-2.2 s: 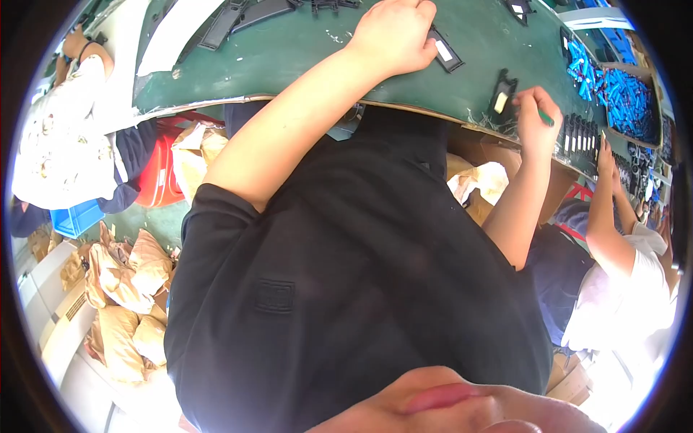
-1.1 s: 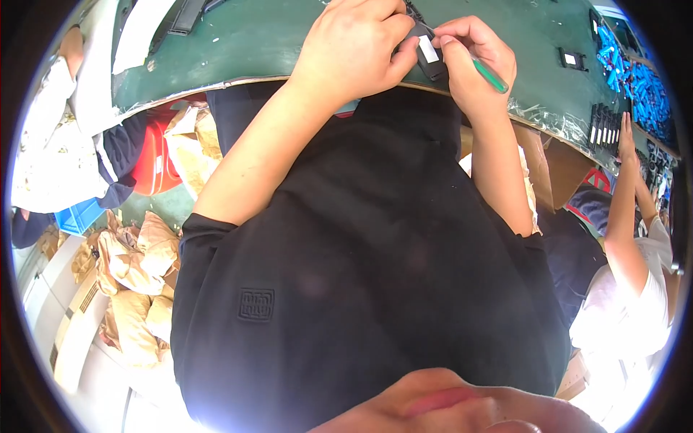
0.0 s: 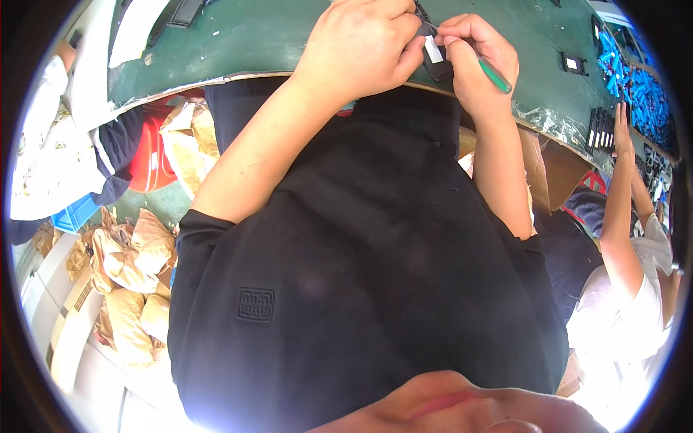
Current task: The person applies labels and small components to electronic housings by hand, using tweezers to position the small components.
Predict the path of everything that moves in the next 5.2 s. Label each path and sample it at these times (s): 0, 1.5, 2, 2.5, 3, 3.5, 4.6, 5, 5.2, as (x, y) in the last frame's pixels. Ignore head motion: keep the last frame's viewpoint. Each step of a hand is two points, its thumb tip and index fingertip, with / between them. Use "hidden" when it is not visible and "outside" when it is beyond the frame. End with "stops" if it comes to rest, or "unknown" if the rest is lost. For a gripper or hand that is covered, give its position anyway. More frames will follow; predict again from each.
green-handled tool: (487, 70) (490, 58) (467, 69) (475, 66) (502, 95) (513, 64) (468, 78) (465, 61) (464, 67)
labeled black housing: (432, 50) (428, 51) (416, 33) (415, 31) (455, 43) (556, 54) stops
black plastic housing: hidden hidden hidden hidden hidden outside outside outside (269, 4)
left hand: (418, 41)/(411, 30) (417, 40)/outside (413, 34)/outside (415, 33)/outside (401, 21)/(406, 3) outside outside outside (230, 30)/outside
right hand: (453, 38)/(442, 34) (444, 38)/(442, 40) (435, 44)/(439, 40) (436, 39)/(429, 36) (474, 55)/(479, 58) (481, 17)/(476, 9) (451, 66)/(450, 54) (452, 51)/(453, 34) (451, 53)/(451, 38)

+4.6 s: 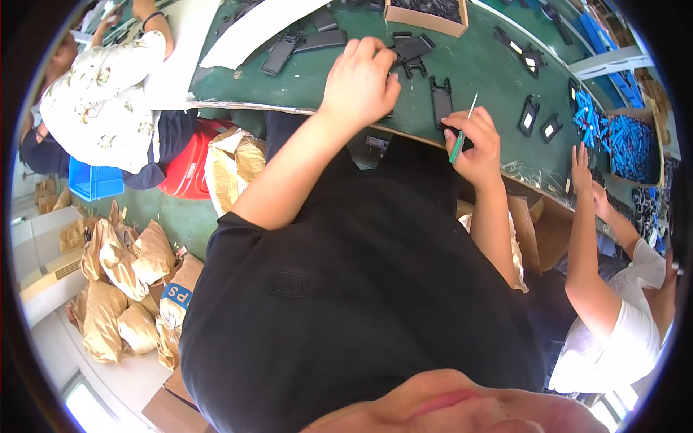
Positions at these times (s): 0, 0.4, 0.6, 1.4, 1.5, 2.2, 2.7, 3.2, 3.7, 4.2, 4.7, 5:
green-handled tool: (460, 139) (459, 127) (459, 131) (437, 64) (432, 66) (482, 118) (473, 102) (472, 104) (467, 103) (468, 106) stops
black plastic housing: (412, 61) (412, 61) (412, 61) (410, 51) (415, 53) (467, 107) (462, 103) (454, 102) stops
black plastic housing: (442, 103) (439, 101) (437, 102) (421, 108) (424, 108) (435, 104) (447, 101) (433, 97) stops
black plastic housing: hidden (381, 94) (381, 94) (399, 101) (404, 98) (416, 99) (431, 96) (412, 91) stops
black plastic housing: (413, 47) (405, 32) (338, 67) hidden hidden hidden (415, 91) (393, 81) stops
black plastic housing: hidden hidden hidden hidden hidden hidden hidden hidden hidden (374, 68) (407, 88) (407, 88)
black plastic housing: hidden hidden hidden hidden hidden hidden hidden hidden (288, 64) (288, 64) (340, 63) (360, 57)
left hand: (393, 76)/(390, 57) (383, 48)/(386, 16) (310, 78)/(330, 46) (415, 128)/(409, 80) (420, 133)/(415, 83) (425, 123)/(435, 84) (429, 118)/(431, 86) (340, 41)/(358, 9) (355, 71)/(373, 52) (347, 83)/(363, 70) (333, 80)/(340, 65) (368, 67)/(365, 55)
right hand: (450, 130)/(449, 120) (451, 120)/(452, 107) (450, 121)/(450, 110) (433, 61)/(422, 48) (430, 61)/(417, 48) (478, 108)/(485, 112) (465, 90)/(473, 100) (460, 90)/(470, 102) stops

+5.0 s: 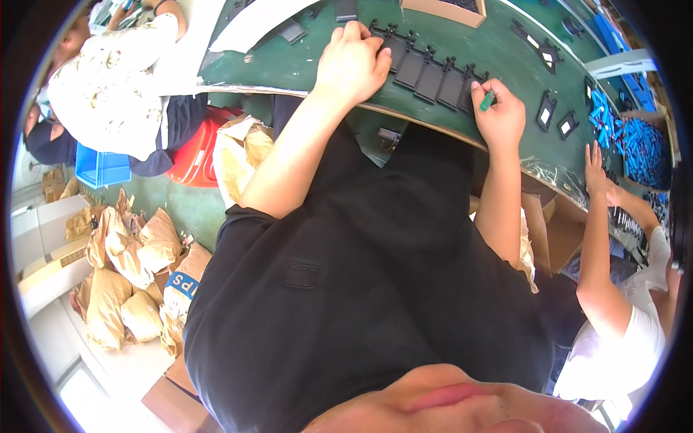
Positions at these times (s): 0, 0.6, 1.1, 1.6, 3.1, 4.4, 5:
green-handled tool: (487, 101) (520, 124) (515, 122) stops
black plastic housing: (468, 94) (502, 105) (499, 106) (492, 106) (496, 101) stops
black plastic housing: (376, 42) (405, 75) stops
black plastic housing: (345, 9) (345, 9) (364, 38) (376, 64) (384, 67) stops
black plastic housing: hidden hidden hidden hidden hidden (313, 62) (332, 64)
left hand: (384, 52)/(381, 41) (398, 51)/(393, 42) (349, 52)/(346, 45) (379, 72)/(375, 67) (339, 43)/(329, 23) (334, 79)/(320, 76) (301, 42)/(313, 25)
right hand: (476, 83)/(485, 94) (508, 101)/(513, 108) (504, 99)/(510, 107) stops

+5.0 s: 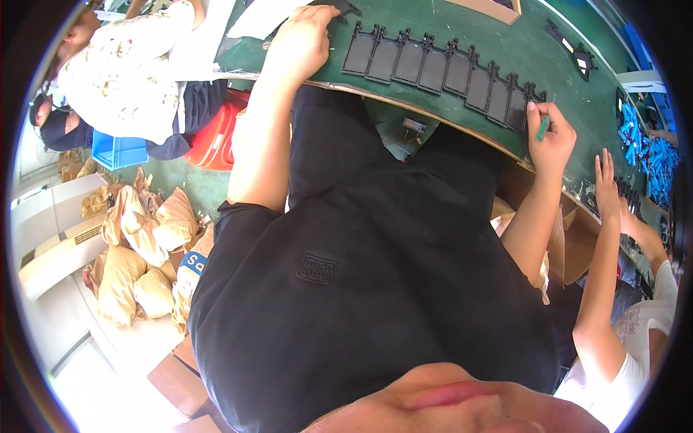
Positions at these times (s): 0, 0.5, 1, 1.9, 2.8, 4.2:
green-handled tool: (542, 127) (542, 127) (541, 127) (563, 125) (540, 61) (496, 41)
black plastic housing: (358, 52) (358, 52) (358, 52) (387, 53) stops
black plastic housing: (338, 8) (342, 18) (288, 20) (366, 47) stops
pale yellow label sheet: (261, 16) (261, 16) (261, 16) (261, 16) (270, 7) (181, 166)
left hand: (323, 30)/(335, 12) (337, 36)/(343, 25) (299, 16)/(299, 13) (383, 51)/(362, 31) (265, 30)/(258, 44) (50, 140)/(57, 105)
right hand: (532, 103)/(538, 111) (531, 103)/(538, 112) (530, 104)/(537, 112) (554, 104)/(554, 112) (523, 53)/(536, 52) (449, 123)/(448, 100)

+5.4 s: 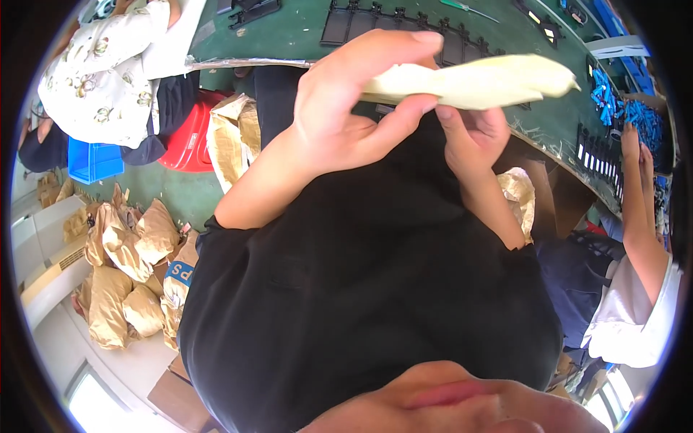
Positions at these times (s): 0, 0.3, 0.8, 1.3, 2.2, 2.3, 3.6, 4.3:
pale yellow label sheet: (471, 82) (460, 95) (466, 85) (454, 107) (452, 127) (454, 127) (436, 128) (439, 126)
small white label: hidden hidden hidden hidden (544, 100) (547, 100) (520, 93) (520, 93)
left hand: (423, 97)/(428, 31) (419, 98)/(429, 76) (450, 98)/(466, 69) (447, 115)/(450, 104) (451, 127)/(447, 111) (452, 128)/(450, 110) (445, 130)/(436, 114) (446, 127)/(429, 116)
right hand: (439, 108)/(449, 81) (429, 107)/(441, 92) (442, 103)/(453, 93) (471, 122)/(480, 91) (542, 94)/(544, 91) (549, 92)/(550, 89) (452, 121)/(457, 109) (527, 81)/(527, 76)

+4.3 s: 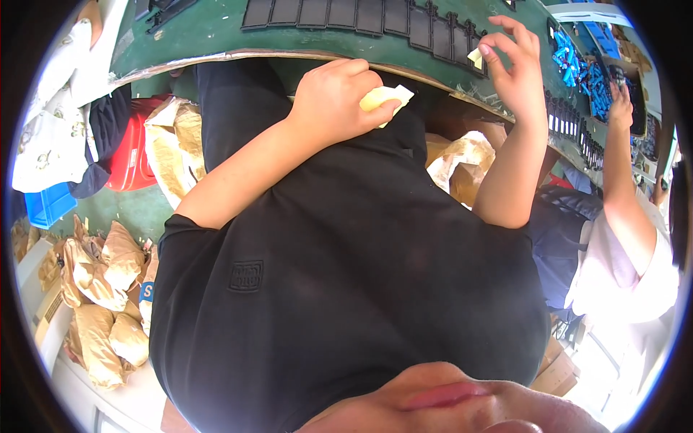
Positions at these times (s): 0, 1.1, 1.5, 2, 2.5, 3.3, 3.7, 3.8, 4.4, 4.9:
small white label: (474, 54) (458, 47) stops
small white label: hidden hidden hidden (360, 120) (448, 46) (446, 37) stops
right hand: (484, 45)/(484, 40) (462, 53)/(464, 46) (400, 102)/(406, 89) (378, 120)/(390, 118) (460, 36)/(461, 34) (446, 37)/(448, 28) (444, 35)/(450, 19) (444, 36)/(446, 20) (505, 50)/(514, 44) (477, 46)/(491, 37)

